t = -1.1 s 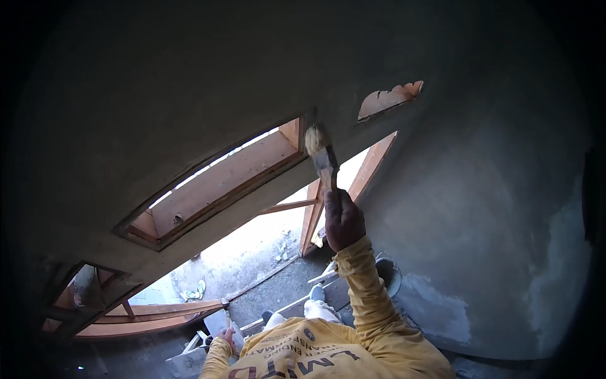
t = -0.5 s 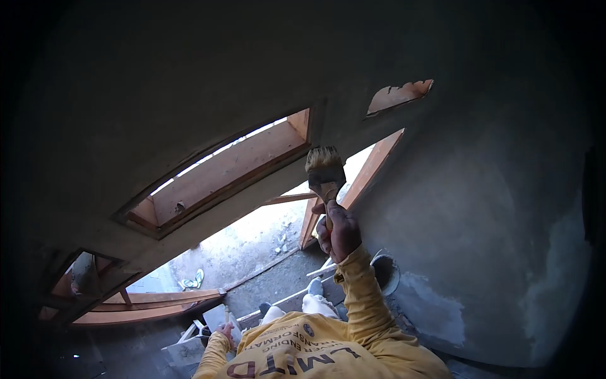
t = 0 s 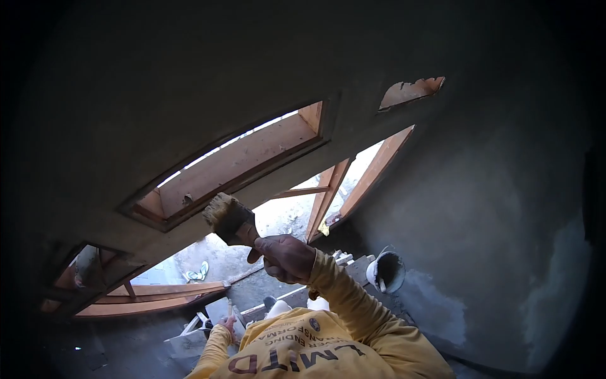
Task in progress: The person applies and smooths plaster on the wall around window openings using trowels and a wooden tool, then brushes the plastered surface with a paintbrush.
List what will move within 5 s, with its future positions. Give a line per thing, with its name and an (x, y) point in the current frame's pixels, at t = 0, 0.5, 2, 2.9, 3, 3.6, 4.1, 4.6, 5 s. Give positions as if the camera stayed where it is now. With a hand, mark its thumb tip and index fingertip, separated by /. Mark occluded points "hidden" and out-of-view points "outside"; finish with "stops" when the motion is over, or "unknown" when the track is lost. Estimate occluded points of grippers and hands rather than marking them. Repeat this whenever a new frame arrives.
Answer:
wide paintbrush: (236, 224) (329, 168) (234, 222) (187, 230) (206, 220) (189, 223) (189, 239) (165, 227) (162, 235)
rectangular steel trowel: (225, 319) (226, 321) (218, 332) (209, 331) (208, 332) stops
left hand: (233, 315)/(235, 321) (232, 317)/(235, 323) (222, 324)/(226, 329) (213, 326)/(217, 330) stops
right hand: (265, 236)/(257, 255) (335, 188)/(321, 200) (237, 250)/(228, 260) (199, 253)/(194, 259) (207, 247)/(201, 254) (199, 247)/(194, 252) (193, 273)/(193, 272) (177, 267)/(180, 259) (170, 273)/(168, 265)

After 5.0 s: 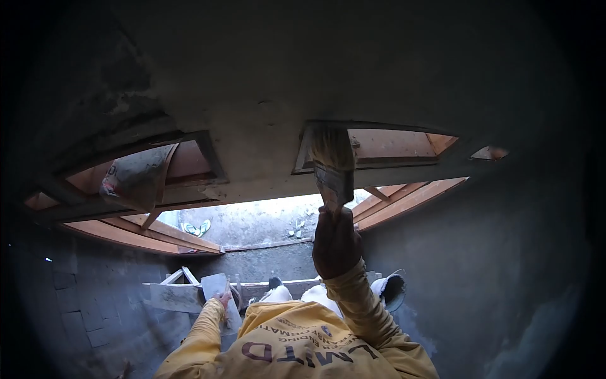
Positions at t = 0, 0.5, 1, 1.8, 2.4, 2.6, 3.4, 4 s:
wide paintbrush: (334, 177) (328, 178) (327, 175) (274, 227) (272, 228) (274, 137) (296, 126) (290, 170)
right hand: (317, 220)/(326, 211) (312, 221)/(323, 211) (311, 223)/(320, 216) (282, 243)/(275, 255) (279, 240)/(271, 255) (287, 193)/(270, 213) (325, 188)/(315, 175) (307, 201)/(304, 209)

